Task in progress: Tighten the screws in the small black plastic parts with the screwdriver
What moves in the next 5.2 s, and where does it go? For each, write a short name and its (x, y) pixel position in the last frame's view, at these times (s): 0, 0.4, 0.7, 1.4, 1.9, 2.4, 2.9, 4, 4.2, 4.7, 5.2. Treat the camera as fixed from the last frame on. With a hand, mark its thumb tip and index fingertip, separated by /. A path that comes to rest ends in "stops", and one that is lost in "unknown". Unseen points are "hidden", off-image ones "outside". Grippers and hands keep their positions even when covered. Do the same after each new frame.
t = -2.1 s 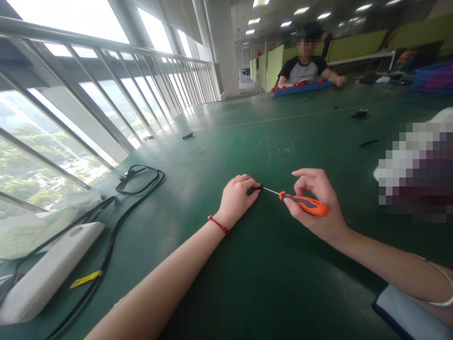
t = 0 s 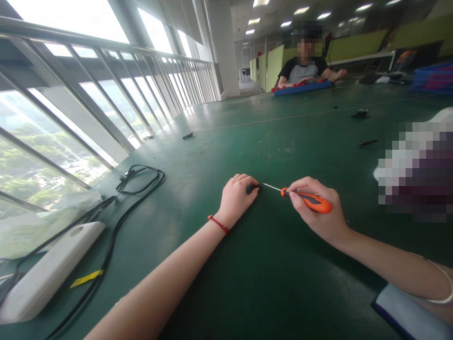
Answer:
orange and black screwdriver: (299, 195) (287, 192) (286, 195) (285, 195) (286, 195) (287, 189) (288, 192) (289, 190) (288, 189) (288, 189) (286, 193)
small black plastic housing: (253, 187) (252, 187) (252, 186) (251, 186) (252, 184) (265, 189) (272, 197) (258, 189) (257, 189) (229, 166) (151, 205)
left hand: (256, 189)/(258, 188) (254, 186)/(254, 187) (255, 186)/(254, 187) (255, 185)/(254, 188) (255, 184)/(254, 186) (266, 191)/(265, 191) (272, 199)/(272, 198) (257, 193)/(257, 192) (256, 193)/(257, 193) (227, 173)/(228, 173) (153, 208)/(149, 210)
right hand: (289, 194)/(289, 196) (281, 199)/(278, 193) (280, 203)/(275, 195) (279, 205)/(275, 197) (279, 203)/(274, 196) (277, 199)/(270, 189) (278, 201)/(275, 197) (279, 198)/(276, 193) (279, 199)/(276, 194) (279, 200)/(275, 195) (279, 201)/(275, 198)

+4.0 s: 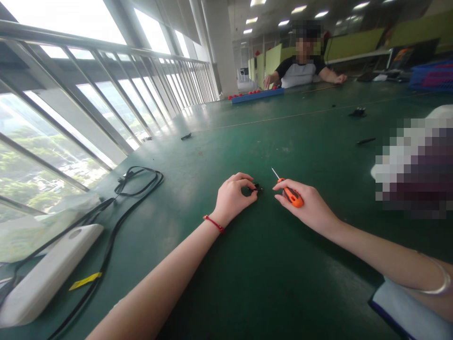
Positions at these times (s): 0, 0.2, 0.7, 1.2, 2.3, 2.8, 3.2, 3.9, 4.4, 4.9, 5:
small black plastic housing: (256, 189) (255, 189) (227, 166) (150, 206) (150, 207) (150, 208) (150, 207) (248, 180) (246, 184) (247, 190) (247, 190)
left hand: (255, 192)/(256, 192) (254, 192)/(255, 192) (225, 173)/(226, 173) (152, 209)/(148, 211) (145, 211)/(144, 209) (146, 212)/(144, 210) (150, 213)/(148, 206) (249, 186)/(251, 184) (249, 188)/(250, 188) (250, 193)/(251, 192) (250, 193)/(252, 192)
right hand: (277, 197)/(274, 193) (277, 198)/(274, 194) (277, 199)/(273, 195) (277, 200)/(273, 198) (278, 202)/(273, 199) (278, 202)/(273, 199) (278, 202)/(273, 199) (285, 192)/(289, 194) (285, 198)/(284, 198) (288, 193)/(290, 197) (287, 193)/(290, 198)

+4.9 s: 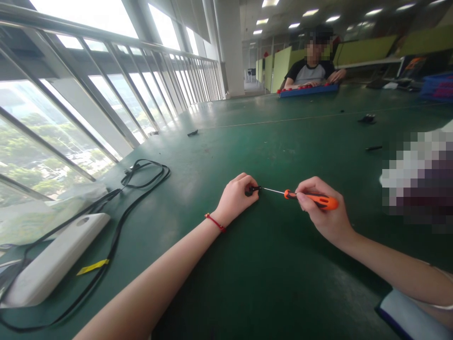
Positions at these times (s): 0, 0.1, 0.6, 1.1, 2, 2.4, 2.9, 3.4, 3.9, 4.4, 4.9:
orange and black screwdriver: (301, 196) (301, 197) (299, 198) (300, 195) (299, 195) (301, 196) (299, 193) (299, 196) (300, 198) (300, 194) (300, 187)
left hand: (256, 192)/(257, 192) (256, 192)/(258, 192) (257, 192)/(260, 192) (255, 192)/(258, 190) (256, 191)/(259, 189) (258, 191)/(260, 189) (256, 190)/(261, 188) (256, 190)/(260, 190) (256, 191)/(257, 191) (255, 189)/(255, 189) (254, 190)/(258, 181)
right hand: (297, 195)/(299, 199) (296, 195)/(299, 199) (295, 193)/(295, 200) (299, 191)/(295, 197) (295, 193)/(299, 186) (295, 194)/(298, 189) (295, 197)/(300, 183) (294, 195)/(297, 189) (294, 197)/(299, 186) (297, 193)/(296, 196) (297, 192)/(296, 189)

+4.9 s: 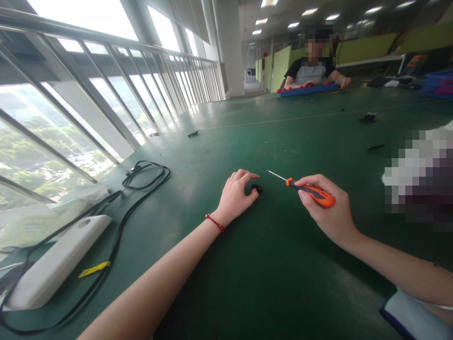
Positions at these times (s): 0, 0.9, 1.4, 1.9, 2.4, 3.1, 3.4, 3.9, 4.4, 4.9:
orange and black screwdriver: (302, 187) (300, 199) (299, 197) (298, 200) (298, 191) (300, 199) (299, 199) (298, 199) (298, 192) (296, 193)
right hand: (299, 193)/(297, 189) (299, 196)/(294, 199) (296, 198)/(299, 189) (294, 199)/(297, 190) (295, 200)/(300, 185) (292, 200)/(295, 192) (293, 200)/(297, 189) (293, 201)/(292, 191) (293, 193)/(291, 193) (289, 194)/(287, 194)

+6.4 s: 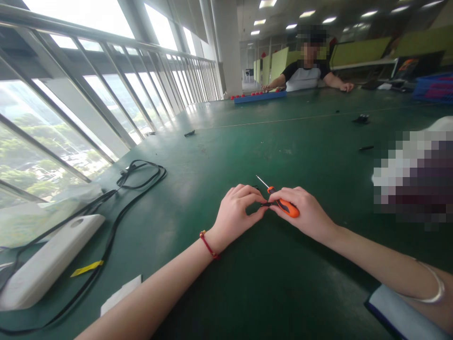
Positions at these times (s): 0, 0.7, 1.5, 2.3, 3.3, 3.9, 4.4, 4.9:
small black plastic housing: (266, 204) (245, 185) (157, 193) (156, 195) (156, 195) (156, 195) (159, 194) (237, 195)
thin black plastic insert: hidden hidden hidden hidden (253, 203) (267, 205) (267, 203) (270, 197)
left hand: (266, 208)/(266, 205) (242, 190)/(244, 190) (159, 197)/(158, 196) (152, 191)/(150, 190) (252, 207)/(253, 207) (257, 200)/(255, 198) (156, 195)/(153, 191) (233, 197)/(233, 196)

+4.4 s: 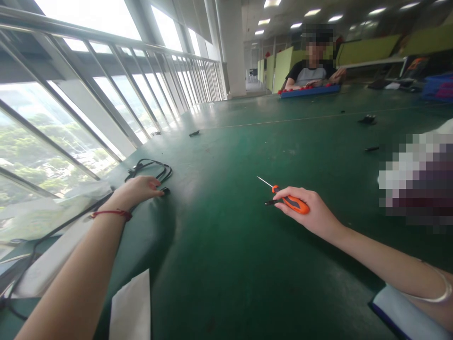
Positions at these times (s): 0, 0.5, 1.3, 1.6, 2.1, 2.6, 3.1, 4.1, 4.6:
small black plastic housing: (165, 192) (241, 194) (258, 200) stops
thin black plastic insert: (270, 202) (274, 196) (274, 196) (274, 196) (274, 195) (278, 198) (279, 199) (271, 197) (259, 184)
left hand: (162, 193)/(159, 189) (237, 196)/(237, 195) unknown

